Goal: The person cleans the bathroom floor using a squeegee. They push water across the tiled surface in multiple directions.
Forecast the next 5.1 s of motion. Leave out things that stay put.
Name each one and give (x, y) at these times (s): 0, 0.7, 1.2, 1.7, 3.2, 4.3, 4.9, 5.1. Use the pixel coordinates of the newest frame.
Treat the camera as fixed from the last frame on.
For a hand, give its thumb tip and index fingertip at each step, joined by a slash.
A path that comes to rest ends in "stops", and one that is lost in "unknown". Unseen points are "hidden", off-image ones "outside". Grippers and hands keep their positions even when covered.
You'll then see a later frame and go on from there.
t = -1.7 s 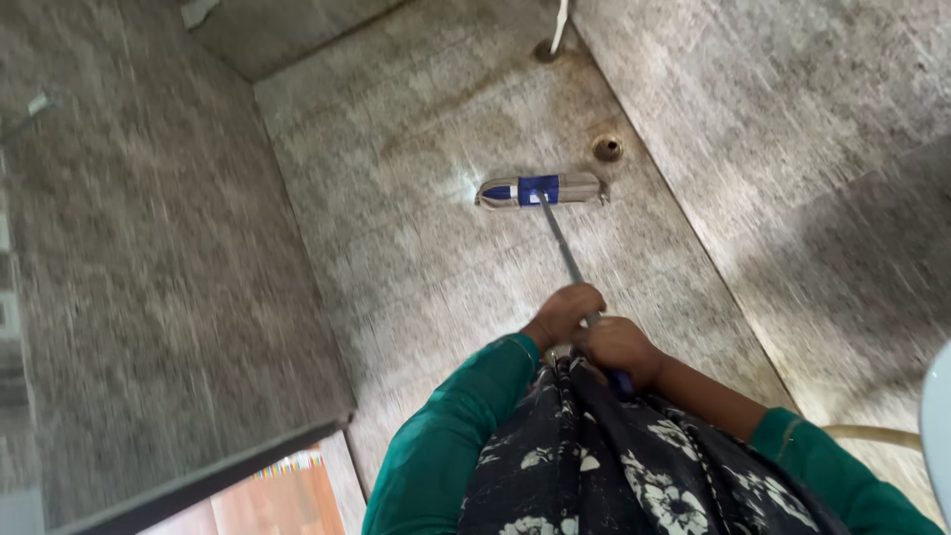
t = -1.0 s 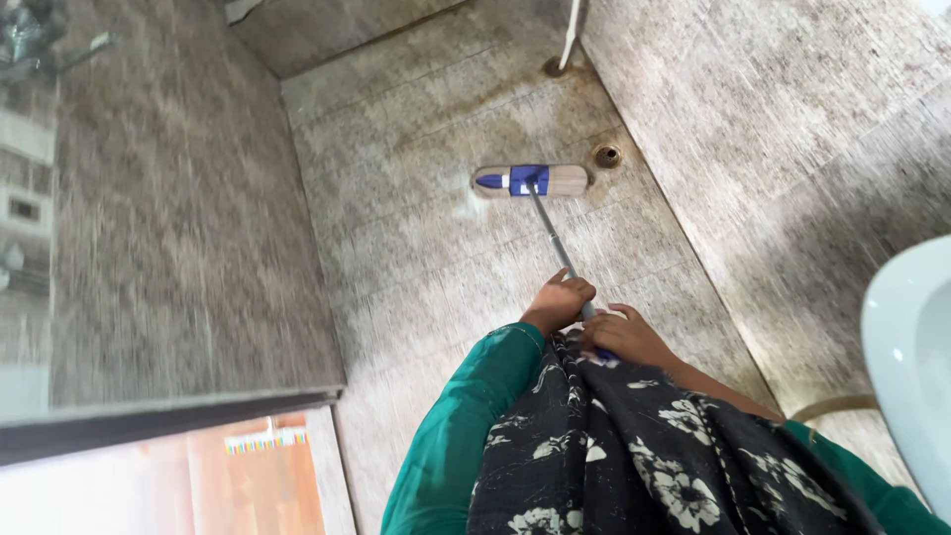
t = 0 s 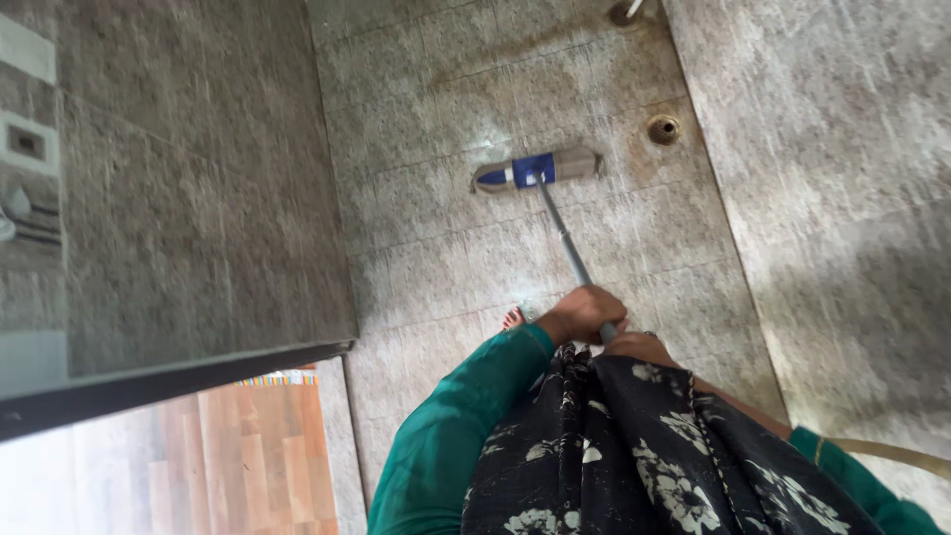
flat mop with blue head and grey pole: (535, 172) (535, 184) (533, 311) (505, 233) (481, 312) (440, 166) (466, 323) (453, 279)
left hand: (619, 329)/(616, 325) (590, 330)/(592, 317) (626, 439)/(622, 428) (611, 393)/(614, 385) (613, 434)/(606, 428) (527, 312)/(522, 309) (591, 451)/(591, 424) (585, 414)/(579, 402)
right hand: (616, 373)/(605, 367) (597, 397)/(585, 379) (629, 459)/(627, 458) (606, 397)/(594, 390) (610, 455)/(608, 449) (538, 381)/(512, 360) (584, 472)/(587, 462) (578, 432)/(575, 425)

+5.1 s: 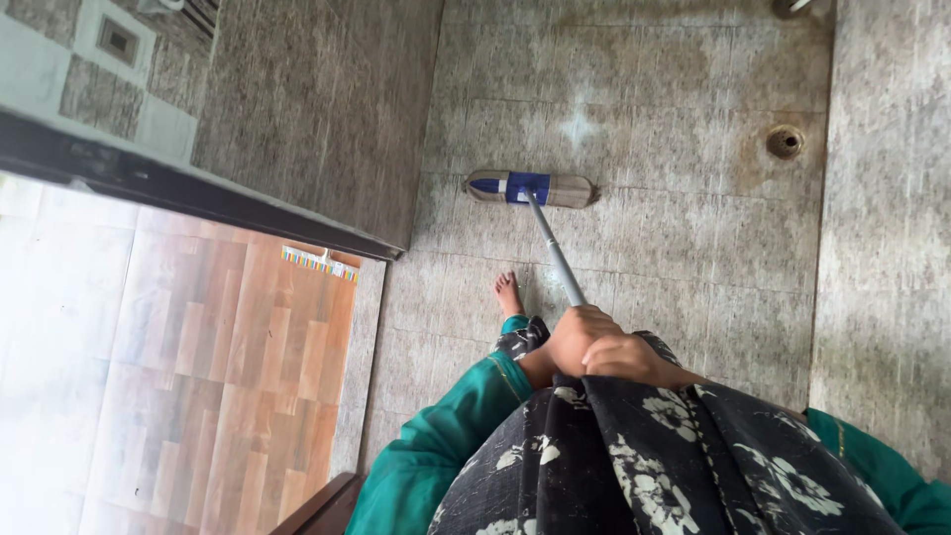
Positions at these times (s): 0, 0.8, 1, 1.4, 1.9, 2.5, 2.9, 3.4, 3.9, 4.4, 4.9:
flat mop with blue head and grey pole: (529, 190) (486, 24) (485, 54) (473, 216) (473, 251) (452, 118) (464, 140) (516, 288) (528, 174) (560, 39) (582, 161)
left hand: (614, 361)/(613, 347) (535, 236)/(535, 230) (539, 257)/(538, 255) (567, 356)/(561, 348) (572, 402)/(575, 388) (514, 295)/(514, 290) (520, 323)/(519, 318) (588, 440)/(590, 425) (593, 359)/(606, 342) (590, 253)/(593, 250) (626, 332)/(641, 326)
right hand: (598, 379)/(597, 372) (516, 267)/(514, 258) (524, 298)/(521, 288) (541, 409)/(548, 404) (555, 418)/(555, 416) (482, 325)/(491, 324) (486, 363)/(493, 355) (556, 463)/(571, 464) (573, 390)/(585, 384) (577, 283)/(579, 276) (601, 361)/(617, 365)

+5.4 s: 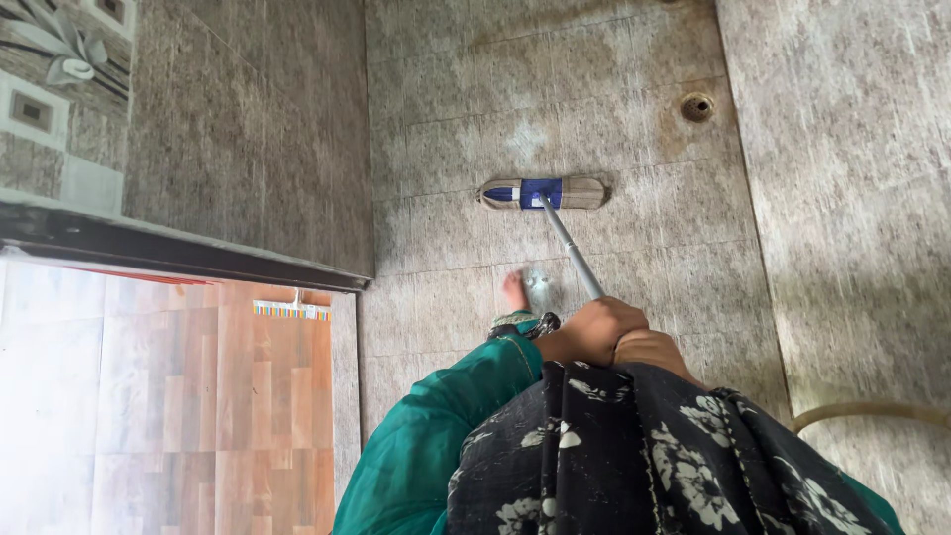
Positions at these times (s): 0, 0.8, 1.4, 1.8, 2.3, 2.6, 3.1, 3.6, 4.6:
flat mop with blue head and grey pole: (542, 195) outside (610, 137) (661, 207) (675, 38) outside (673, 75) (600, 200) (596, 26)
left hand: (635, 349)/(641, 334) (608, 179)/(609, 174) (662, 294)/(673, 282) (699, 356)/(708, 342) (691, 231)/(700, 221) (647, 213)/(652, 208) (658, 261)/(661, 252) (666, 342)/(677, 321) (596, 214)/(603, 208)
right hand: (620, 376)/(628, 370) (596, 196)/(602, 191) (656, 319)/(669, 322) (687, 366)/(697, 375) (689, 205)/(702, 216) (635, 226)/(635, 224) (647, 294)/(650, 285) (661, 360)/(676, 361) (600, 243)/(586, 233)

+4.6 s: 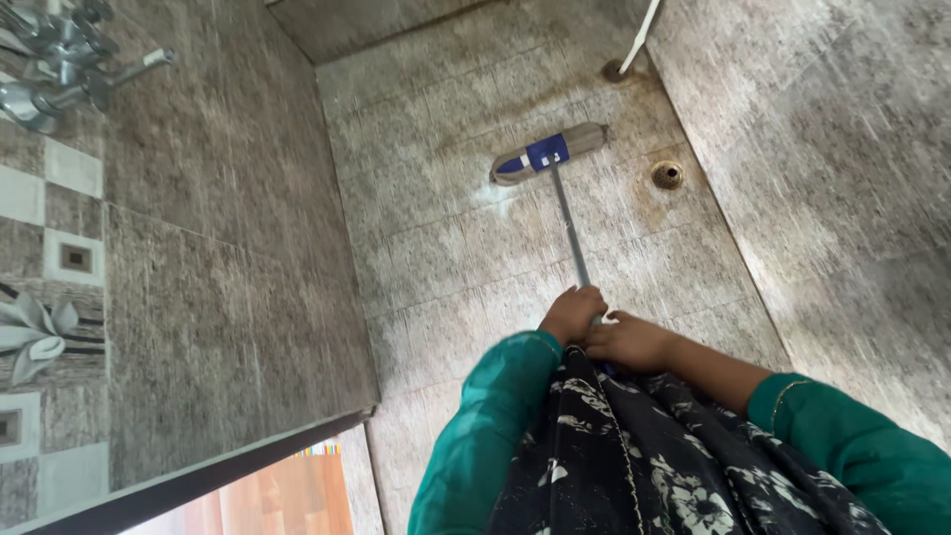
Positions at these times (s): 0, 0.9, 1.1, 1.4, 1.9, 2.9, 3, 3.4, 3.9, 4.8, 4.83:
flat mop with blue head and grey pole: (548, 155) (532, 383) (510, 344) (471, 260) (471, 220) (451, 359) (439, 335) (424, 249) (451, 334) (407, 358) (401, 348)
left hand: (593, 324)/(599, 315) (672, 509)/(664, 491) (657, 469)/(649, 463) (594, 361)/(585, 365) (548, 382)/(549, 373) (602, 492)/(596, 474) (589, 467)/(583, 455) (534, 384)/(533, 381) (559, 436)/(556, 433) (560, 475)/(550, 456) (554, 458)/(545, 443)
right hand: (608, 364)/(590, 355) outside outside (555, 418)/(576, 425) (543, 442)/(540, 429) outside outside/(590, 528) (527, 443)/(527, 430) (560, 520)/(560, 507) outside/(561, 521) (541, 524)/(550, 510)

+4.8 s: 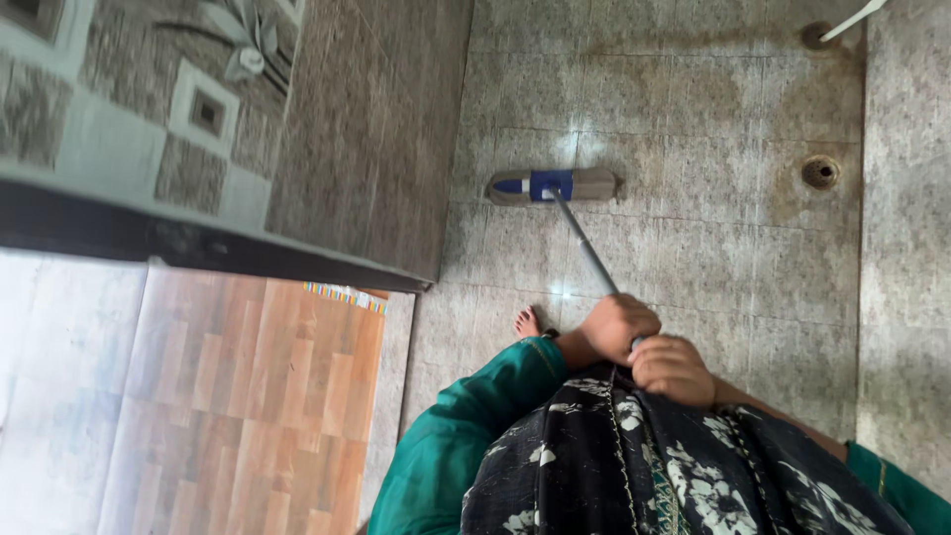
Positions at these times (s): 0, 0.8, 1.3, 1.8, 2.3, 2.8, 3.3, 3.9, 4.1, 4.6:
flat mop with blue head and grey pole: (551, 187) (543, 173) (561, 341) (532, 259) (468, 121) (490, 111) (572, 287) (581, 231) (571, 158) (576, 63)
left hand: (651, 352)/(647, 336) (611, 325)/(613, 317) (673, 425)/(658, 419) (657, 405)/(651, 385) (544, 263)/(544, 258) (560, 290)/(564, 280) (641, 409)/(641, 400) (666, 415)/(655, 394) (647, 336)/(636, 329) (607, 253)/(609, 243)
right hand: (637, 392)/(647, 387) (618, 378)/(619, 367) (700, 513)/(707, 503) (664, 437)/(663, 426) (514, 299)/(526, 296) (555, 342)/(555, 335) (639, 478)/(649, 476) (647, 445)/(651, 438) (630, 392)/(639, 382) (594, 290)/(588, 275)

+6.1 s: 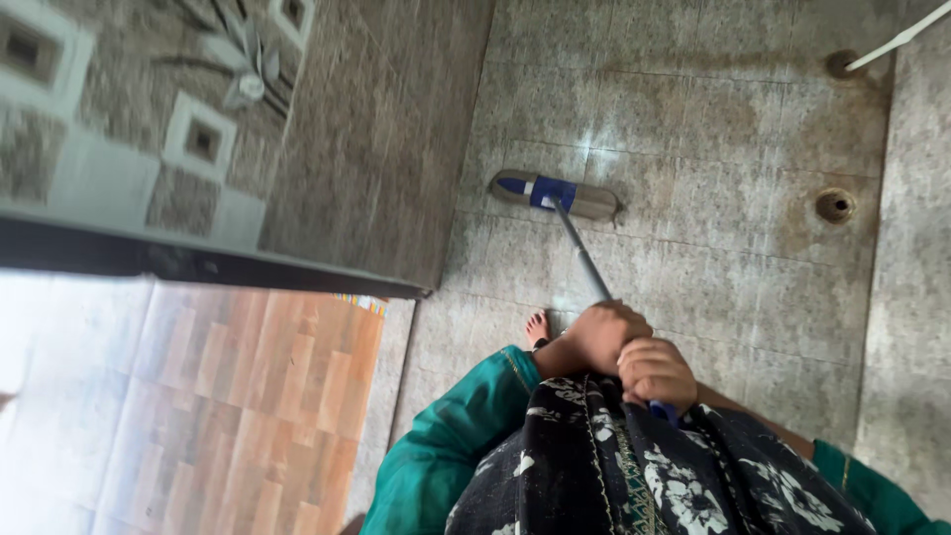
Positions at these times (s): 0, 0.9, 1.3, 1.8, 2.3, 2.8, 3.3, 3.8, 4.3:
flat mop with blue head and grey pole: (553, 196) (600, 187) (667, 358) (678, 269) (729, 109) (752, 178) (788, 342) (848, 194) (898, 97)
left hand: (639, 361)/(640, 343) (639, 355)/(656, 341) outside/(729, 505) (702, 461)/(718, 456) (711, 290)/(718, 285) (721, 355)/(731, 349) (777, 478)/(777, 471) (810, 383)/(814, 377) (790, 304)/(794, 301)
right hand: (622, 393)/(638, 393) (644, 401)/(659, 406) outside (687, 484)/(683, 472) (700, 336)/(707, 328) (721, 399)/(733, 399) (772, 531)/outside (824, 416)/(847, 423) (797, 342)/(791, 323)

